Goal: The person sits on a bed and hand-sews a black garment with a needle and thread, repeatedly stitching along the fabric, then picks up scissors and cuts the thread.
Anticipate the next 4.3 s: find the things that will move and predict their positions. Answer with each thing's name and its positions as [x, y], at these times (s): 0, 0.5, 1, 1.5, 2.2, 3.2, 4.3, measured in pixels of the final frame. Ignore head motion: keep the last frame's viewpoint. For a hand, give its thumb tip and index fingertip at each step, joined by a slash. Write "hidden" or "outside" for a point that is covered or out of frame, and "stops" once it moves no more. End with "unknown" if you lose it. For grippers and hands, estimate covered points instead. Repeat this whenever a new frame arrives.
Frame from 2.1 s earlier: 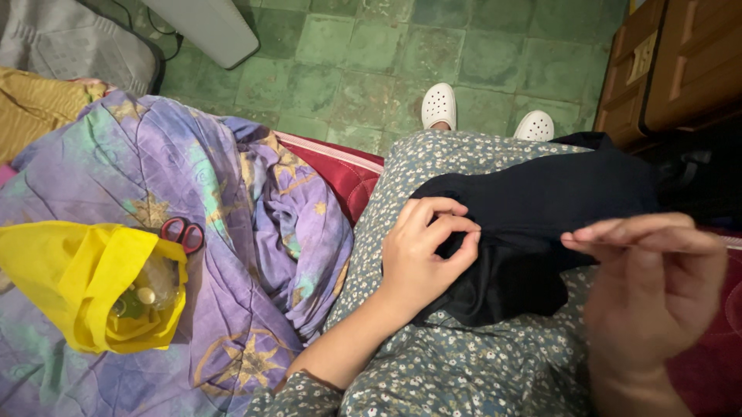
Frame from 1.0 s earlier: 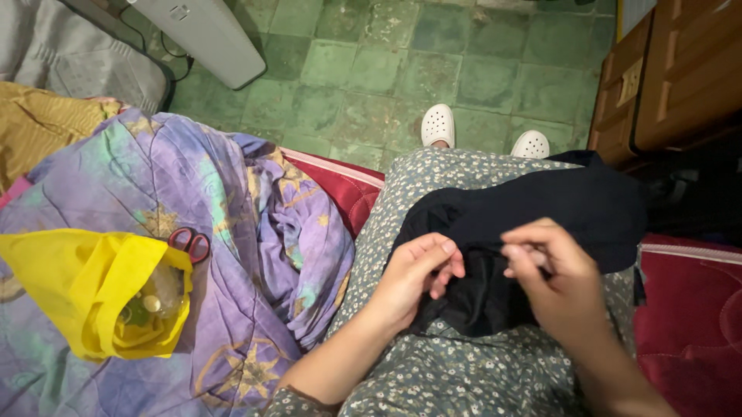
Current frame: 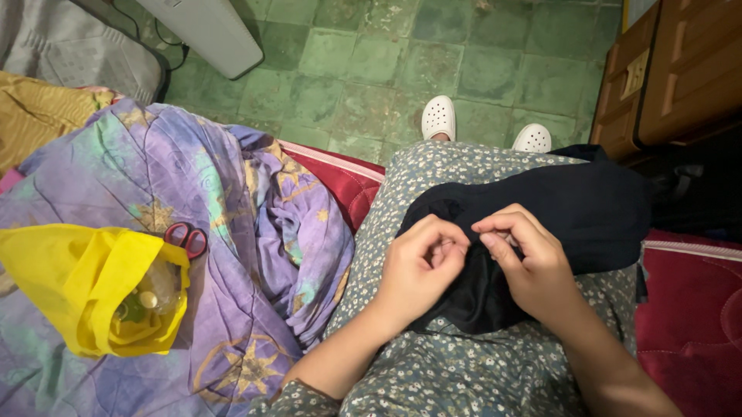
sewing needle with thread: [474, 237] [478, 242] [605, 247] [623, 286] [504, 235] [471, 237] [586, 242]
left hand: [463, 247]/[464, 243] [477, 244]/[472, 241] [476, 245]/[472, 238] [480, 243]/[477, 238] [463, 247]/[465, 259] [463, 243]/[462, 236] [481, 248]/[476, 241]
right hand: [485, 236]/[482, 229] [489, 244]/[490, 237] [614, 242]/[615, 247] [637, 280]/[634, 279] [512, 237]/[512, 223] [486, 237]/[479, 231] [592, 240]/[597, 239]

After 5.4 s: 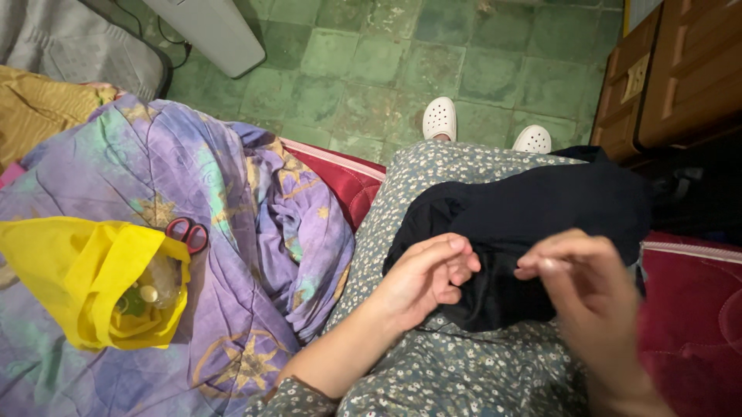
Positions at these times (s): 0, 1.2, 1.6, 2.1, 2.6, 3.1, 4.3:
black garment: [522, 232] [516, 216] [516, 217] [518, 228] [520, 230] [519, 227] [517, 216]
sewing needle with thread: [538, 259] [477, 233] [479, 235] [589, 237] [609, 265] [530, 255] [474, 233]
left hand: [459, 238]/[468, 248] [460, 243]/[466, 233] [476, 243]/[473, 237] [473, 240]/[473, 234] [483, 240]/[478, 233] [454, 231]/[471, 236] [462, 235]/[461, 229]
right hand: [545, 260]/[547, 252] [486, 231]/[479, 227] [490, 236]/[487, 232] [595, 229]/[592, 231] [622, 262]/[619, 264] [541, 259]/[539, 252] [486, 232]/[483, 227]

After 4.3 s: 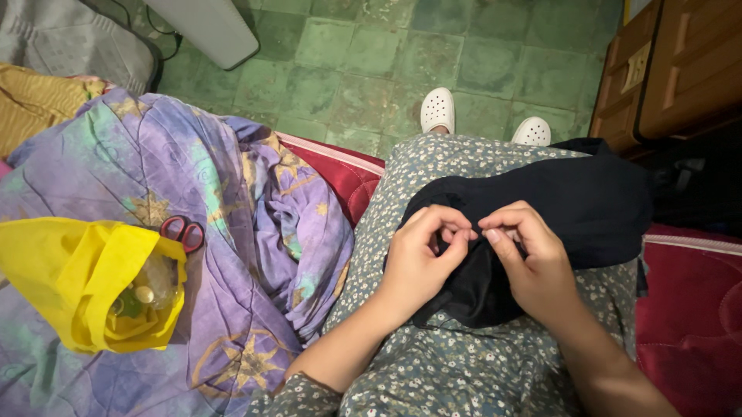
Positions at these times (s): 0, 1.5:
black garment: [522, 215] [507, 203]
sewing needle with thread: [478, 232] [537, 240]
left hand: [466, 234]/[465, 229] [475, 243]/[474, 241]
right hand: [489, 231]/[486, 226] [547, 232]/[544, 231]

